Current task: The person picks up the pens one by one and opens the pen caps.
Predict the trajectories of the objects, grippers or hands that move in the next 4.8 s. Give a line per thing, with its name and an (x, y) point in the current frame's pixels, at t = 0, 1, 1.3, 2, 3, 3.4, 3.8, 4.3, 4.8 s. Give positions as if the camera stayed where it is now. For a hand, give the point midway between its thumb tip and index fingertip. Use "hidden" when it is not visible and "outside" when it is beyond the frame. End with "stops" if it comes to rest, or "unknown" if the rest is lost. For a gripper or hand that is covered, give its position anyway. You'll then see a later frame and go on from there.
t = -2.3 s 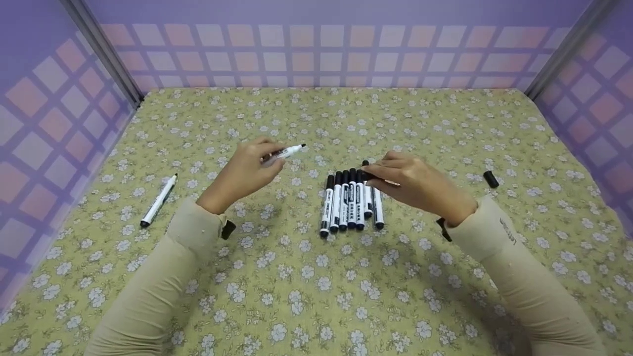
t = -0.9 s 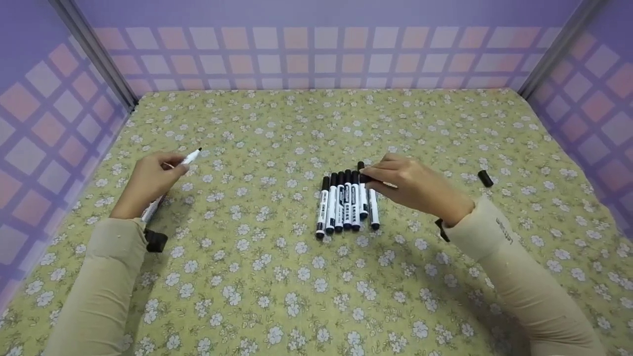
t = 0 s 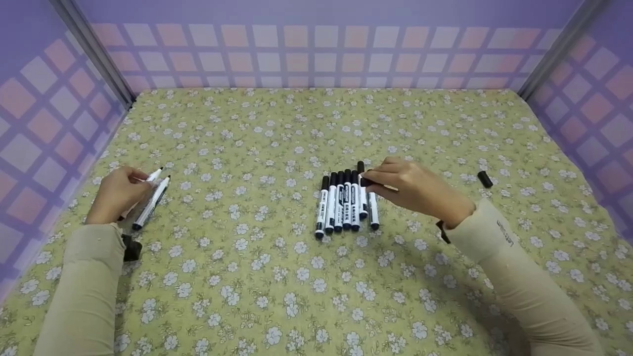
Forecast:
white marker pen: (144, 188) (141, 200) stops
black pen cap: (366, 182) (368, 183) (371, 182) (403, 160) (466, 149) (483, 157) (490, 165) (495, 176) (495, 179)
left hand: (150, 178) (148, 186) (147, 180) (183, 170) (269, 195) (286, 202) (295, 204) (303, 203) (309, 201)
right hand: (362, 182) (363, 183) (365, 182) (395, 160) (457, 149) (472, 155) (482, 162) (487, 169) (485, 171)

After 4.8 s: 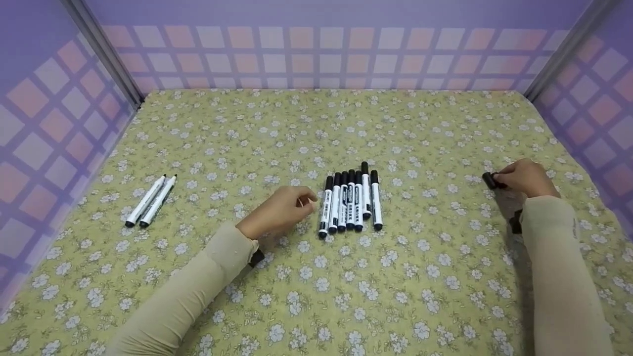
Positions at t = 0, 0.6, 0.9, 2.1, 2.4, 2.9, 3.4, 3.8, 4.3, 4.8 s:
white marker pen: (325, 212) (325, 212) (325, 212) (325, 212) (325, 212) (323, 207) (322, 207) (318, 205) (317, 204) (312, 198)
left hand: (313, 200) (320, 196) (321, 194) (323, 198) (321, 199) (318, 194) (318, 196) (316, 195) (311, 192) (317, 186)
right hand: (490, 172) (490, 172) (491, 169) (485, 160) (483, 161) (483, 164) (482, 163) stops

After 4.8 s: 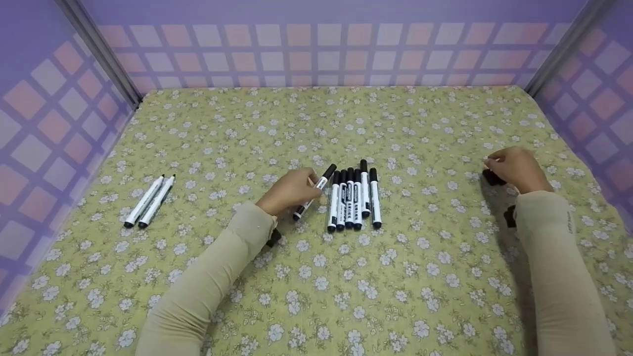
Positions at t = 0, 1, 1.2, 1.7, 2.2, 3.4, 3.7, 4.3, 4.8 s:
white marker pen: (311, 197) (311, 170) (315, 168) (318, 164) (326, 161) (336, 163) stops
black pen cap: (329, 171) (339, 163) (342, 163) (346, 161) (355, 160) (363, 161) (361, 161) stops
left hand: (316, 185) (319, 168) (321, 166) (323, 160) (332, 157) (341, 159) stops
right hand: (479, 157) (455, 148) (446, 145) (414, 139) (382, 149) (352, 162) stops

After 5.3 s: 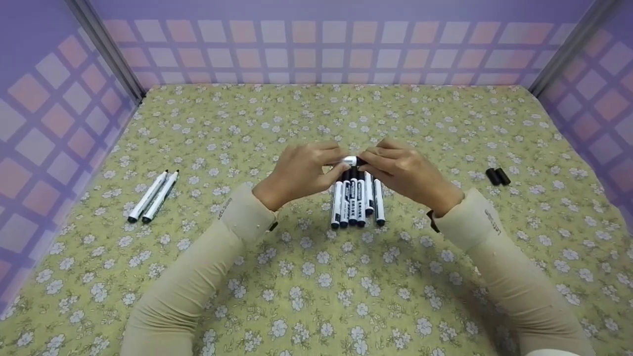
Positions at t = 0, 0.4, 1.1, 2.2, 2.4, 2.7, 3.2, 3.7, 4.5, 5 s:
white marker pen: (344, 160) (345, 163) (348, 163) (333, 162) (330, 161) (320, 157) (293, 154) (265, 153) (220, 165) (197, 172)
left hand: (346, 158) (346, 161) (349, 161) (330, 161) (328, 159) (320, 155) (295, 153) (268, 154) (229, 155) (208, 158)
right hand: (357, 161) (354, 163) (359, 163) (366, 157) (365, 156) (365, 158) (368, 159) (368, 162) (369, 165) (371, 167)

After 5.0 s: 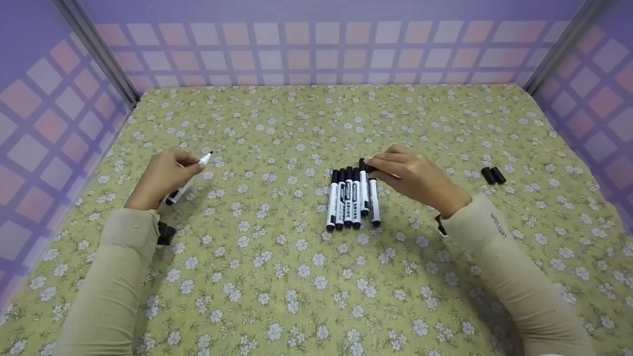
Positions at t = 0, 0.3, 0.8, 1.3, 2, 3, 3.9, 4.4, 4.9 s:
white marker pen: (191, 176) (177, 179) (149, 182) (138, 193) (137, 197) (134, 202) stops
black pen cap: (367, 165) (368, 166) (371, 168) (374, 170) (373, 171) (377, 169) (407, 151) (429, 147) (453, 149)
left hand: (202, 161) (188, 161) (161, 165) (146, 175) (146, 183) (141, 178) (184, 162) (219, 163) (248, 165)
right hand: (365, 168) (365, 168) (366, 168) (368, 169) (369, 170) (373, 169) (402, 150) (424, 147) (446, 149)

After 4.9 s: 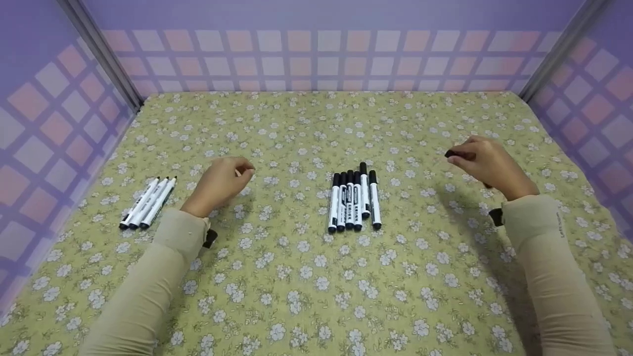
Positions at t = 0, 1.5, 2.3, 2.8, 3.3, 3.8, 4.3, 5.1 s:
black pen cap: (452, 153) (506, 174) (503, 179) (503, 180) (503, 180) hidden hidden hidden
left hand: (252, 168) (294, 179) (295, 180) (298, 181) (313, 179) (328, 183) stops
right hand: (445, 153) (497, 167) (498, 172) (496, 165) (488, 155) (470, 153) (453, 152) (443, 158)

